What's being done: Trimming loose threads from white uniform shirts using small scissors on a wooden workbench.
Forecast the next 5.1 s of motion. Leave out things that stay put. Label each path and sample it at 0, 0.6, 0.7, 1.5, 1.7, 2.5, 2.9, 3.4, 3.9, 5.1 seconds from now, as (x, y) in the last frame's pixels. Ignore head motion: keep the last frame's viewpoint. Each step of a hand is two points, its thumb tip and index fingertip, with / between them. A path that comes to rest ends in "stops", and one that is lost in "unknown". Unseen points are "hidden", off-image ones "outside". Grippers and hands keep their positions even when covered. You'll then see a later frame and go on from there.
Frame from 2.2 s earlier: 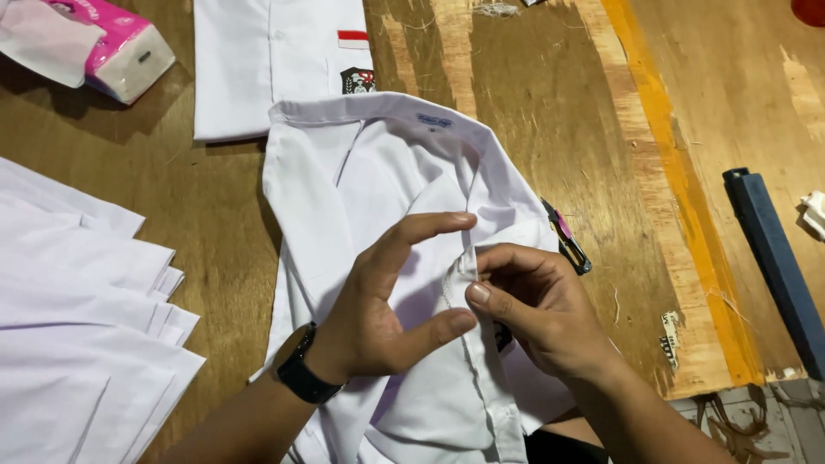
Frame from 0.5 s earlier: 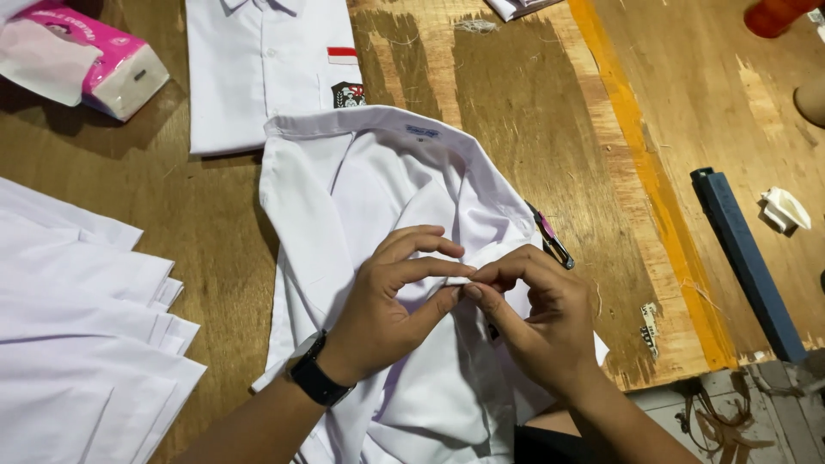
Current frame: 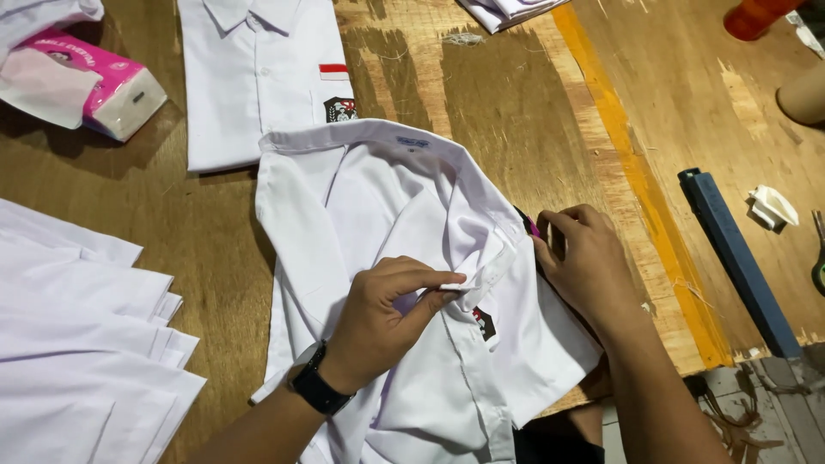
unbuttoned white uniform shirt: (410, 290) (409, 286) (410, 284) (399, 266) (398, 266) (393, 266) (392, 268) (392, 267) (393, 267) (398, 270)
black and pink thread snips: (534, 229) (552, 214) (560, 193) (481, 234) (467, 246) (449, 256) (447, 258) (447, 259) (445, 258) (479, 242)
left hand: (454, 295)/(463, 278) (455, 292)/(461, 277) (452, 290)/(457, 275) (428, 276)/(437, 264) (429, 277)/(438, 266) (440, 291)/(444, 290) (437, 290)/(444, 286) (437, 289)/(444, 285) (437, 289)/(444, 282) (419, 298)/(440, 280)
right hand: (535, 242)/(542, 218) (550, 223)/(554, 224) (561, 205)/(566, 191) (484, 258)/(466, 224) (475, 271)/(459, 246) (460, 285)/(445, 262) (459, 285)/(445, 259) (459, 285)/(446, 262) (457, 284)/(444, 262) (453, 287)/(454, 274)

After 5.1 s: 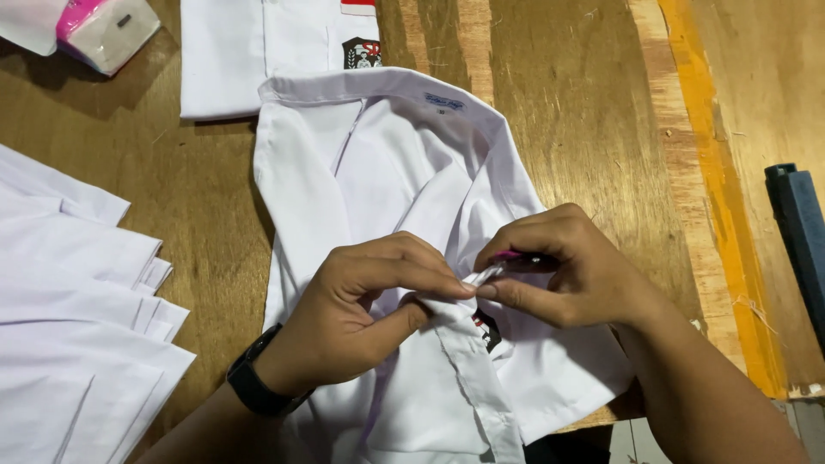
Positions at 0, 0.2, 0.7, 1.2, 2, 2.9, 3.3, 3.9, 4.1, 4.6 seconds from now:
black and pink thread snips: (526, 260) (539, 245) (551, 231) (551, 226) (553, 218) (518, 271) (532, 256) (549, 276) (540, 279) (539, 272)
left hand: (437, 306)/(466, 293) (417, 296)/(457, 259) (420, 306)/(457, 252) (452, 298)/(460, 274) outside/(95, 180) (442, 267)/(411, 289) (482, 323)/(450, 263) (458, 300)/(462, 282) (460, 301)/(465, 285) (482, 333)/(461, 275)
right hand: (479, 294)/(480, 277) (502, 274)/(496, 272) (508, 252)/(506, 248) (508, 246)/(505, 240) (509, 236)/(507, 233) (450, 307)/(463, 285) (472, 288)/(476, 279) (484, 297)/(477, 260) (479, 295)/(470, 276) (470, 290)/(474, 277)

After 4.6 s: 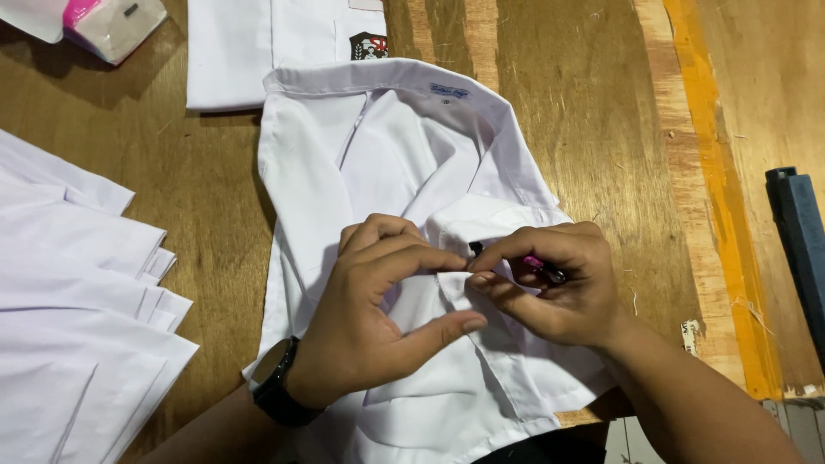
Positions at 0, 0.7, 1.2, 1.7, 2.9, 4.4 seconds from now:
black and pink thread snips: (543, 268) (524, 259) (517, 256) (513, 266) (493, 280) (542, 273)
left hand: (485, 327)/(465, 270) (457, 296)/(464, 283) (471, 297)/(465, 281) (471, 299)/(468, 287) stops
right hand: (474, 285)/(478, 272) (465, 279)/(469, 280) (468, 269)/(468, 261) (504, 281)/(483, 252) (485, 294)/(473, 265) (491, 297)/(492, 281)

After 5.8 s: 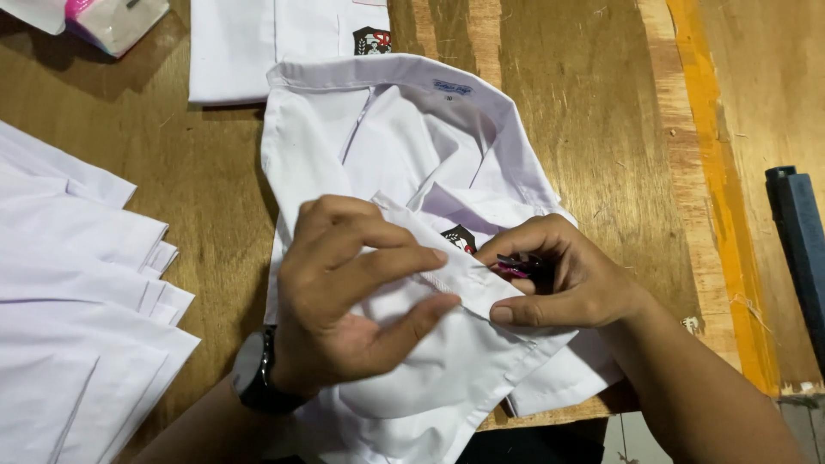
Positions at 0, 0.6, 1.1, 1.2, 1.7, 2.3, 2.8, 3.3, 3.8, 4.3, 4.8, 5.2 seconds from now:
black and pink thread snips: (520, 267) (522, 265) (529, 245) (529, 248) (547, 265) (494, 274) (486, 273) (484, 274) (484, 273) (526, 253) (511, 263) (535, 375)
left hand: (459, 297)/(439, 261) (478, 289)/(460, 295) (476, 299)/(459, 252) (473, 297)/(465, 258) (459, 283)/(469, 259) (458, 288)/(465, 275) (458, 287)/(463, 274) (457, 286)/(462, 274) (458, 287)/(463, 274) (456, 270)/(460, 254) (421, 232)/(414, 224) (360, 249)/(375, 261)
right hand: (495, 320)/(472, 291) (496, 301)/(474, 264) (480, 259)/(476, 265) (475, 267)/(488, 257) (525, 289)/(519, 225) (480, 288)/(478, 252) (478, 285)/(470, 256) (478, 281)/(470, 258) (483, 281)/(475, 258) (476, 292)/(486, 276) (470, 296)/(524, 296) (541, 455)/(487, 441)

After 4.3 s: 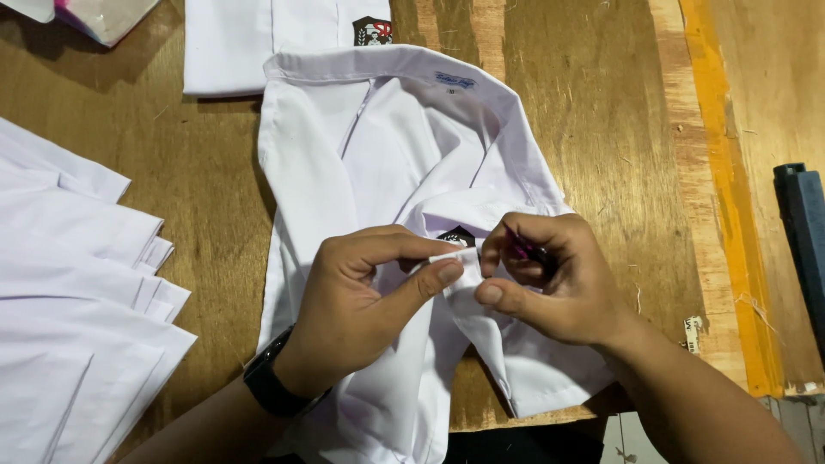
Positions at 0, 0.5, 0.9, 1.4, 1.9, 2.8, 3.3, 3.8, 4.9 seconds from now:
black and pink thread snips: (530, 251) (514, 261) (538, 378) (586, 206) (591, 222) (590, 266) (577, 252) (573, 223) (547, 251)
left hand: (457, 269)/(461, 253) (422, 229)/(415, 221) (358, 248)/(374, 259) (357, 393)/(345, 413) (449, 282)/(446, 279) (461, 330)/(456, 326) (457, 311)/(475, 296) (467, 286)/(461, 278) (468, 295)/(470, 258)
right hand: (478, 291)/(488, 275) (472, 296)/(527, 295) (544, 462)/(488, 445) (560, 193)/(543, 195) (543, 201)/(546, 210) (531, 233)/(546, 239) (530, 224)/(529, 234) (511, 237)/(505, 222) (595, 260)/(505, 238)

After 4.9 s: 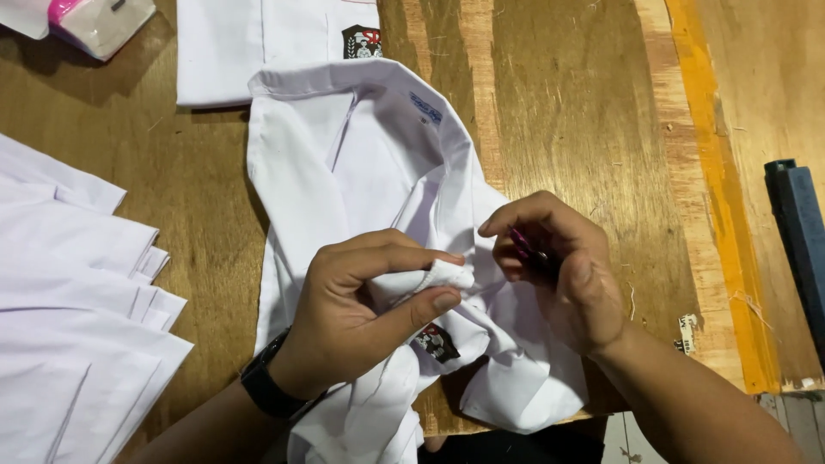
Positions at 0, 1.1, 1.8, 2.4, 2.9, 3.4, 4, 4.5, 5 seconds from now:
black and pink thread snips: (534, 253) (486, 266) (484, 266) (483, 266) (483, 265) (490, 259) (523, 264) (583, 160) (535, 263)
left hand: (457, 298)/(459, 262) (452, 285)/(452, 270) (452, 285)/(455, 269) (452, 284)/(454, 271) (454, 283)/(453, 271) (454, 282)/(454, 272) (451, 281)/(454, 266) (456, 279)/(460, 266) (415, 270)/(454, 247)
right hand: (578, 261)/(494, 241) (478, 281)/(466, 250) (474, 280)/(464, 252) (473, 278)/(469, 250) (471, 276)/(469, 247) (480, 268)/(473, 246) (462, 279)/(465, 262) (551, 153)/(569, 193) (492, 267)/(491, 259)

